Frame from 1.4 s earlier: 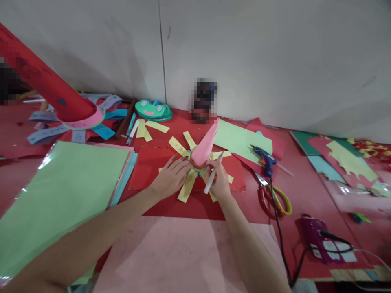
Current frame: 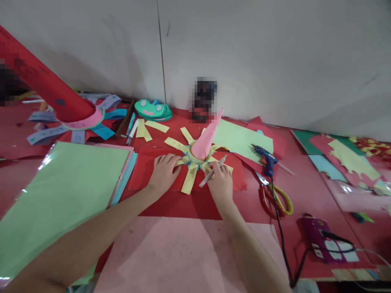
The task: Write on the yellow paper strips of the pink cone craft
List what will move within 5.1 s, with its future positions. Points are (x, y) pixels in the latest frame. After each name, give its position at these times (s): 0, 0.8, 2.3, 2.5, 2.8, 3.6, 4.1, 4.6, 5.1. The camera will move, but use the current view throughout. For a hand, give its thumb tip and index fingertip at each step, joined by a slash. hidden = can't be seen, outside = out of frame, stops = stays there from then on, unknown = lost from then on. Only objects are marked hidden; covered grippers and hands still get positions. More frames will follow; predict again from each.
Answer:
pink paper cone craft with yellow strips: (200, 150) (200, 148) (201, 145) (201, 145) (201, 145) (200, 145) (196, 143) stops
left hand: (178, 164)/(182, 161) (175, 159)/(179, 154) (175, 163)/(181, 157) (175, 164)/(182, 157) (172, 157)/(175, 153) (184, 163)/(184, 150) (174, 160)/(175, 146) (178, 162)/(181, 149) (191, 178)/(195, 166)
right hand: (210, 170)/(208, 169) (207, 168)/(207, 166) (214, 164)/(211, 161) (214, 164)/(211, 162) (214, 164)/(210, 162) (214, 164)/(210, 162) (210, 164)/(207, 160) (202, 166)/(203, 160) (203, 167)/(202, 162)

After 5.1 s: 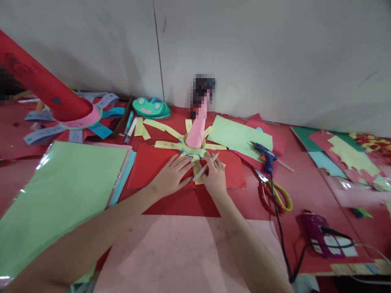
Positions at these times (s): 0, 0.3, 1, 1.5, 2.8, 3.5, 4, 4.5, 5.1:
left hand: (190, 176)/(194, 164) (189, 173)/(194, 163) (189, 176)/(195, 165) (190, 182)/(196, 171) (191, 180)/(198, 173) (190, 178)/(198, 174) (191, 138)/(197, 133) (200, 127)/(196, 109) (194, 133)/(195, 124)

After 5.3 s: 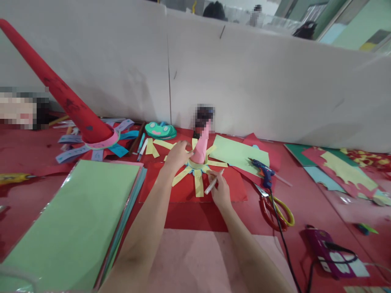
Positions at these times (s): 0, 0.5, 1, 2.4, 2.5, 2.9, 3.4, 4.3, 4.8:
pink paper cone craft with yellow strips: (199, 157) (199, 157) (199, 157) (196, 153) (196, 152) (197, 152) (203, 148) (201, 154) (199, 153)
white pen: (214, 182) (214, 183) (213, 183) (223, 183) (222, 182) (222, 182) (227, 182) (221, 179) (216, 179)
left hand: (191, 152)/(191, 148) (192, 163)/(196, 165) (190, 165)/(193, 167) (197, 157)/(188, 145) (200, 155)/(191, 138) (200, 152)/(196, 141) (208, 151)/(211, 132) (196, 145)/(200, 143) (197, 194)/(201, 190)
right hand: (210, 176)/(207, 174) (209, 177)/(207, 174) (209, 177)/(207, 175) (220, 173)/(218, 174) (218, 173)/(216, 175) (218, 173)/(215, 172) (223, 172)/(220, 169) (215, 175)/(214, 170) (212, 175)/(210, 170)

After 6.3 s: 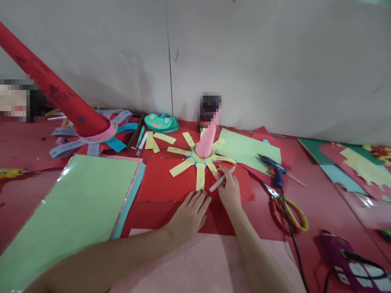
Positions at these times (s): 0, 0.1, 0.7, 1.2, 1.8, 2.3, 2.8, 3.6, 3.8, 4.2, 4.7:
white pen: (222, 180) (225, 180) (228, 187) (230, 188) (233, 191) (224, 190) (223, 190) (222, 190) (223, 191) (229, 189) (229, 194)
right hand: (218, 174)/(217, 169) (220, 173)/(219, 167) (214, 176)/(208, 180) (216, 177)/(210, 180) (220, 179)/(212, 179) (212, 180)/(206, 179) (210, 181)/(205, 179) (208, 180)/(204, 179) (209, 180)/(204, 180) (212, 178)/(214, 187) (223, 175)/(219, 172)

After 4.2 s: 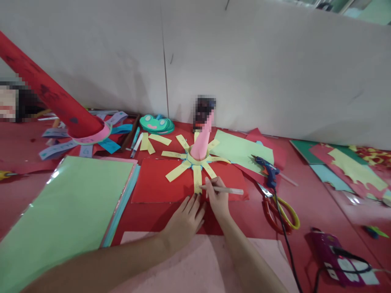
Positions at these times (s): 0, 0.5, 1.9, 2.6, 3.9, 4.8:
white pen: (223, 190) (223, 195) (210, 193) (203, 196) (202, 199) (211, 192)
left hand: (204, 216)/(204, 204) (201, 207)/(202, 192) (195, 193)/(198, 186) (192, 188)/(197, 190) (193, 192)/(195, 192) (198, 199)/(201, 179)
right hand: (206, 179)/(209, 188) (218, 176)/(214, 173) (208, 178)/(204, 171) (203, 182)/(197, 177) (204, 189)/(195, 181) (208, 179)/(205, 171)

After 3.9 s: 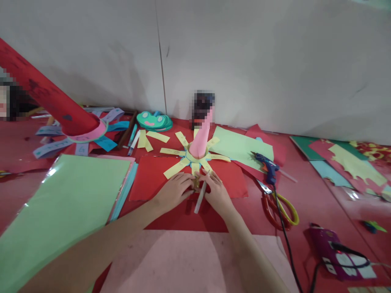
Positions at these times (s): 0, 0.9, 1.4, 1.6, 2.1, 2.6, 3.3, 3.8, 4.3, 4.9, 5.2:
white pen: (201, 196) (210, 190) (205, 193) (205, 194) (202, 194) (200, 195) (203, 190) (227, 194) (227, 188) (226, 184) (225, 183)
left hand: (192, 189)/(194, 189) (197, 197)/(200, 177) (195, 192)/(198, 175) (193, 188)/(198, 184) (191, 185)/(193, 187) (193, 186)/(195, 188) (192, 192)/(199, 184) (198, 202)/(202, 183) (189, 204)/(199, 191) (193, 204)/(202, 190) (192, 202)/(201, 191)
right hand: (203, 187)/(193, 179) (207, 176)/(204, 169) (202, 179)/(194, 172) (202, 179)/(194, 173) (203, 181)/(194, 172) (201, 186)/(194, 183) (202, 181)/(199, 169) (216, 174)/(211, 170) (215, 172)/(209, 169) (208, 174)/(208, 180) (208, 173)/(210, 182)

